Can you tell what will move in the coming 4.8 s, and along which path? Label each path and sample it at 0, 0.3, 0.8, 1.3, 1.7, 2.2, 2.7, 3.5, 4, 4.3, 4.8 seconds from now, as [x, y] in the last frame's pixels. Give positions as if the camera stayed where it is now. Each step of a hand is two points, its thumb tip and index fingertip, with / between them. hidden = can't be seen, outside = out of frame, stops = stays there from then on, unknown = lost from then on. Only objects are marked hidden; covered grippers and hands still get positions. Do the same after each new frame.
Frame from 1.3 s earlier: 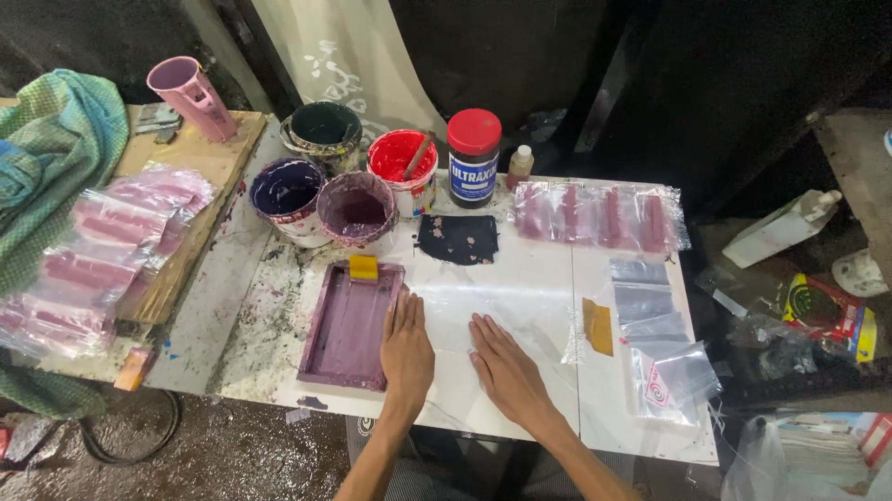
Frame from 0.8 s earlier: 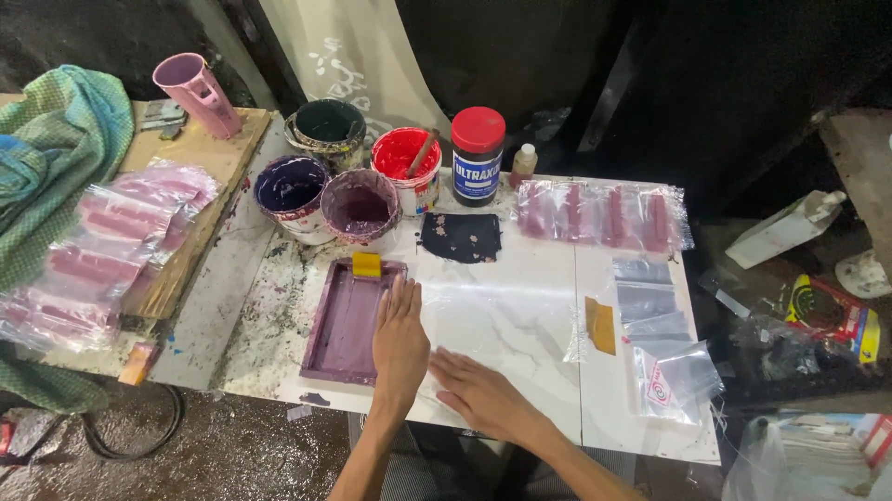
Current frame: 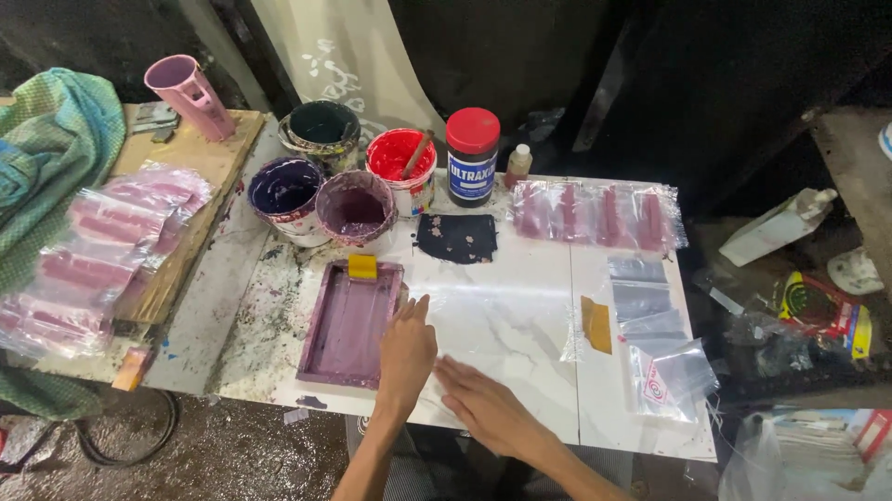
left hand: [415, 332]/[423, 297] [422, 333]/[428, 298] [425, 335]/[429, 300] [427, 332]/[431, 300] [435, 337]/[442, 303] [434, 340]/[441, 306] [434, 342]/[440, 307] [430, 343]/[433, 306] [425, 341]/[428, 305] [420, 337]/[423, 302] [421, 339]/[435, 306]
right hand: [445, 397]/[432, 368] [456, 389]/[449, 358] [457, 376]/[448, 342] [464, 379]/[463, 343] [476, 379]/[471, 345] [473, 382]/[460, 353] [477, 375]/[473, 343] [462, 394]/[453, 362] [474, 368]/[478, 329] [475, 380]/[471, 344] [473, 385]/[467, 350]

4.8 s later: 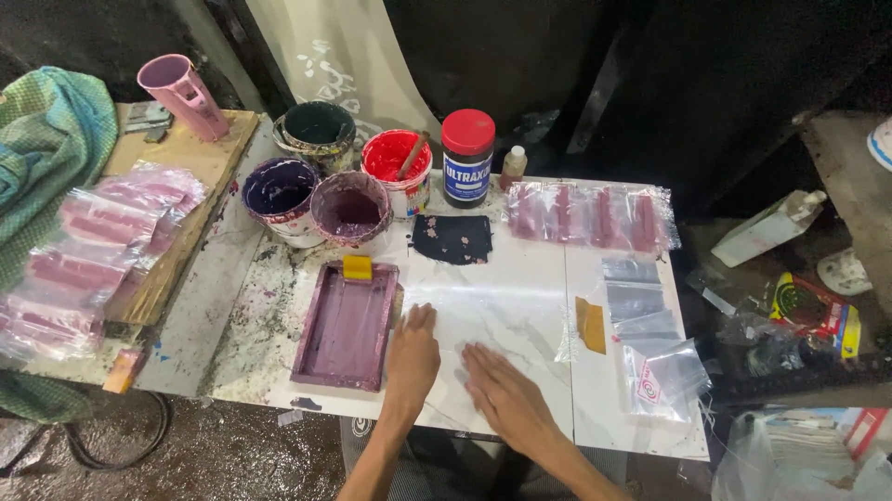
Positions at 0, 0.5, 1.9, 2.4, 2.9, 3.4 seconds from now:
left hand: [416, 340]/[430, 307] [427, 339]/[433, 305] [452, 325]/[432, 294] [451, 324]/[426, 293] [450, 326]/[427, 294] [429, 331]/[421, 291]
right hand: [468, 386]/[462, 351] [459, 390]/[457, 351] [543, 335]/[559, 309] [540, 335]/[556, 301] [568, 349]/[583, 310] [496, 369]/[490, 332]

